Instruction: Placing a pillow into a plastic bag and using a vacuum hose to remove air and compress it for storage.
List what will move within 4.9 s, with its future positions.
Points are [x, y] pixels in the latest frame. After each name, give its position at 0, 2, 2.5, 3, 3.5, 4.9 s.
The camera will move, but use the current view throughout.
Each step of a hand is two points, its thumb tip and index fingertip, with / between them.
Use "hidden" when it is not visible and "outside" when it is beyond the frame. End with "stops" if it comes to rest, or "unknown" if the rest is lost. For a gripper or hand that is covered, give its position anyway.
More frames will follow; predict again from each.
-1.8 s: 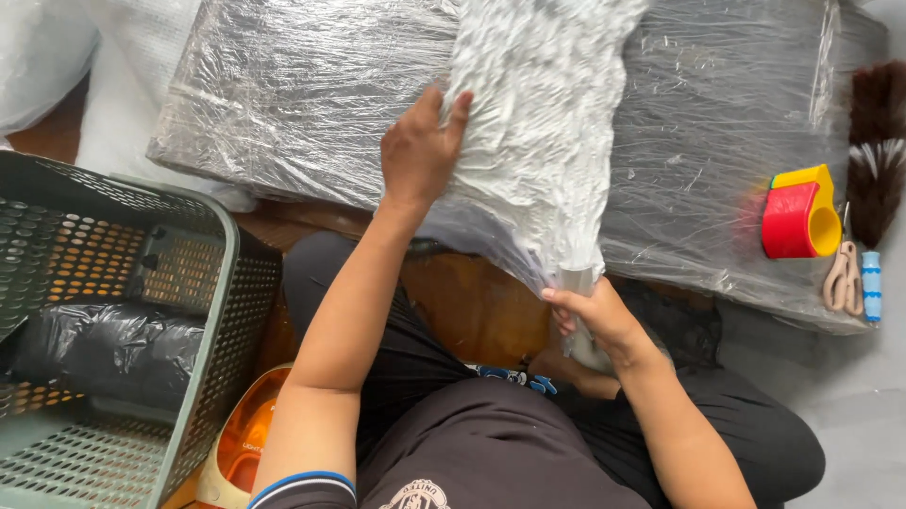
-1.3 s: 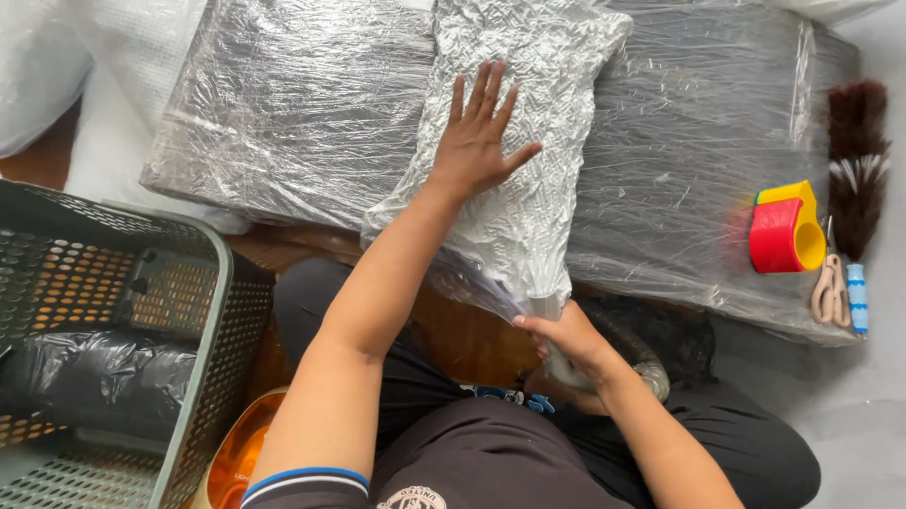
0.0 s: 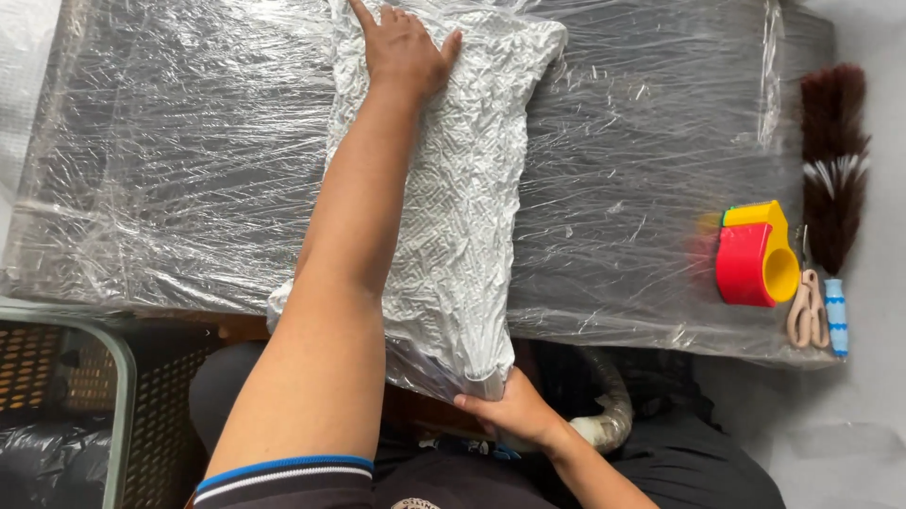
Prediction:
white pillow in clear plastic bag: [446, 191] [411, 216] [402, 221] [416, 206] [411, 209] [414, 196]
gray vacuum hose with nozzle: [503, 421] [503, 436] [497, 450] [500, 422] stops
left hand: [458, 31]/[406, 20] [352, 115]/[306, 128] [367, 123]/[310, 116] [385, 132]/[310, 101] [486, 225]/[451, 153] [497, 459]/[484, 433]
right hand: [464, 405]/[464, 385] [451, 414]/[476, 427] [445, 421]/[473, 440] [461, 393]/[468, 385] [465, 387]/[473, 380] [458, 372]/[478, 381]

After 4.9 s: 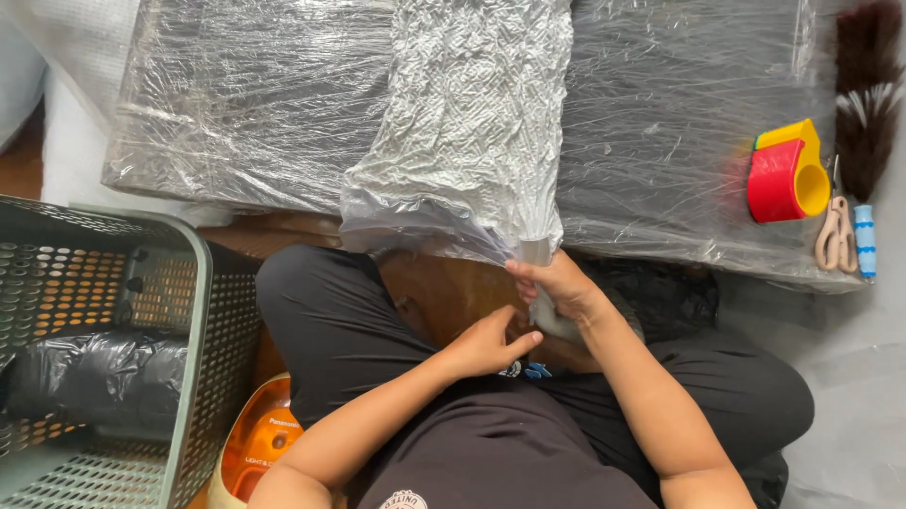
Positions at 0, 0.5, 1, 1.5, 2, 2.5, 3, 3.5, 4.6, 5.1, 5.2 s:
white pillow in clear plastic bag: [474, 92] [471, 93] [472, 98] [470, 100] [471, 110] [473, 110] [470, 111] [476, 103] [491, 92] stops
gray vacuum hose with nozzle: [545, 305] [539, 305] [538, 304] [537, 297] [536, 303] [534, 307] [532, 318] [526, 347] [524, 264] stops
left hand: [538, 340]/[523, 328] [556, 322]/[541, 317] [559, 321]/[543, 314] [559, 323]/[546, 315] [559, 327]/[549, 311] [553, 335]/[540, 322] [556, 353]/[541, 338] [539, 368]/[531, 349] [488, 249]/[491, 258] [402, 176]/[418, 189] [403, 163]/[419, 173]
right hand: [504, 262]/[522, 272] [499, 264]/[519, 274] [500, 262]/[519, 273] [503, 261]/[518, 269] [508, 266]/[521, 281] [513, 257]/[523, 265] [510, 240]/[525, 257] [532, 199]/[551, 232] [567, 238]/[577, 250] stops

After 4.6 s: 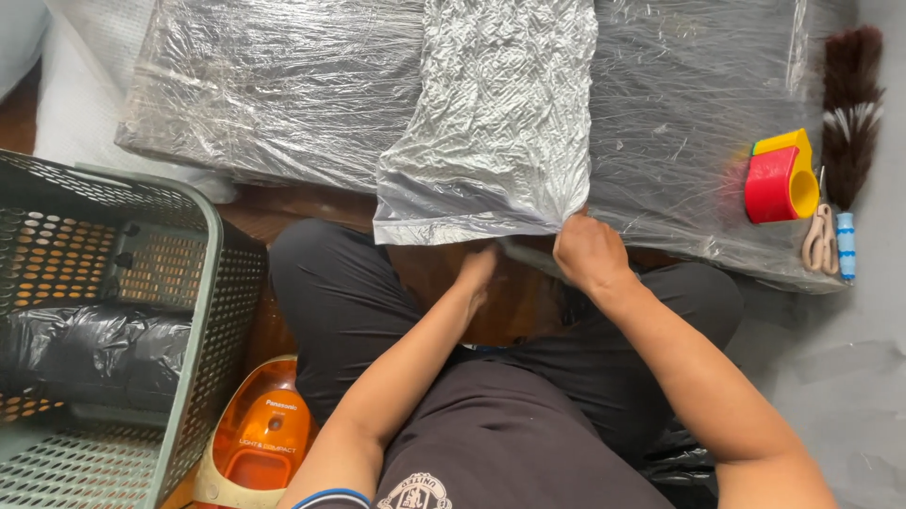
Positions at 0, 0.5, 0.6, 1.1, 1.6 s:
white pillow in clear plastic bag: [503, 88] [503, 81] [507, 78] [610, 68] [556, 109]
left hand: [489, 243]/[489, 253] [419, 160]/[430, 176] [425, 145]/[436, 158] [798, 132]/[815, 106] [542, 139]/[488, 115]
right hand: [569, 233]/[577, 246] [567, 233]/[574, 244] [566, 232]/[573, 244] [520, 238]/[523, 254] [489, 245]/[482, 260]

